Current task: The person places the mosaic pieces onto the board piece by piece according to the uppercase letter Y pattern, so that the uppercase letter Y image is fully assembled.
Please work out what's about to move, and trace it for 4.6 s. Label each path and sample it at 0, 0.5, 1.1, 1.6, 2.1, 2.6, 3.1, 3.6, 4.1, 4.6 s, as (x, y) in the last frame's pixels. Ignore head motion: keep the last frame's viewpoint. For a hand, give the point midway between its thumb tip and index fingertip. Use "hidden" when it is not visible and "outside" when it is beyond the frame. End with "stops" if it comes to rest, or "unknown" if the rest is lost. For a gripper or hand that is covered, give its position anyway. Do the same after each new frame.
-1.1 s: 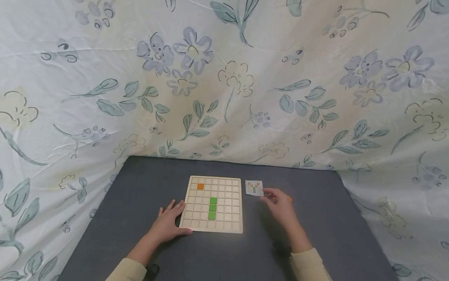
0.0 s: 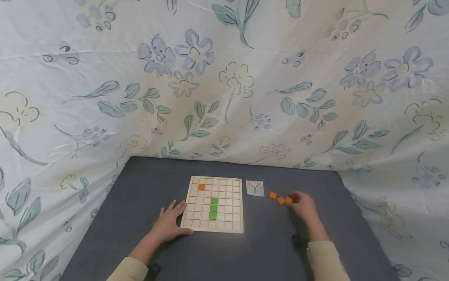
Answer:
orange square mosaic tile: (288, 201) (289, 203) (278, 196) (265, 193) (254, 189) (244, 191) (236, 193) (230, 192) (221, 192) (214, 192)
right hand: (292, 200) (293, 205) (281, 198) (268, 195) (256, 191) (246, 193) (237, 196) (230, 194) (221, 194) (214, 194)

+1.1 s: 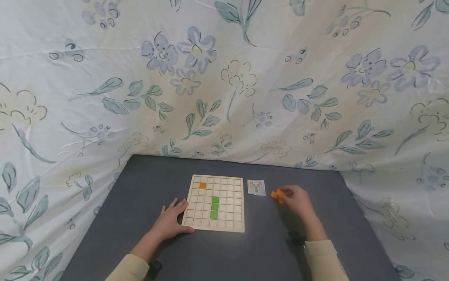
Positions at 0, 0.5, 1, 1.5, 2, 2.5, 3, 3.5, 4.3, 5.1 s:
orange square mosaic tile: (280, 193) (267, 190) (256, 186) (247, 188) (239, 190) (232, 189) (223, 189) (216, 189) (210, 190) (206, 195)
right hand: (283, 195) (270, 192) (258, 188) (248, 190) (239, 193) (232, 191) (223, 191) (216, 192) (212, 192) (210, 192)

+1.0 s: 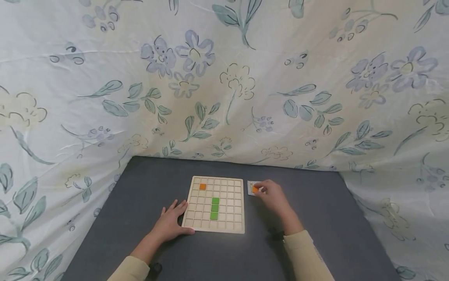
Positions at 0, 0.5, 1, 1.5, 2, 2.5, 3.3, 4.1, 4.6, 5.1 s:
orange square mosaic tile: (255, 190) (246, 191) (238, 193) (231, 192) (222, 192) (216, 192) (210, 193) (206, 197) stops
right hand: (257, 192) (247, 194) (238, 196) (231, 194) (222, 194) (215, 195) (211, 195) (208, 195) (215, 194) (220, 195)

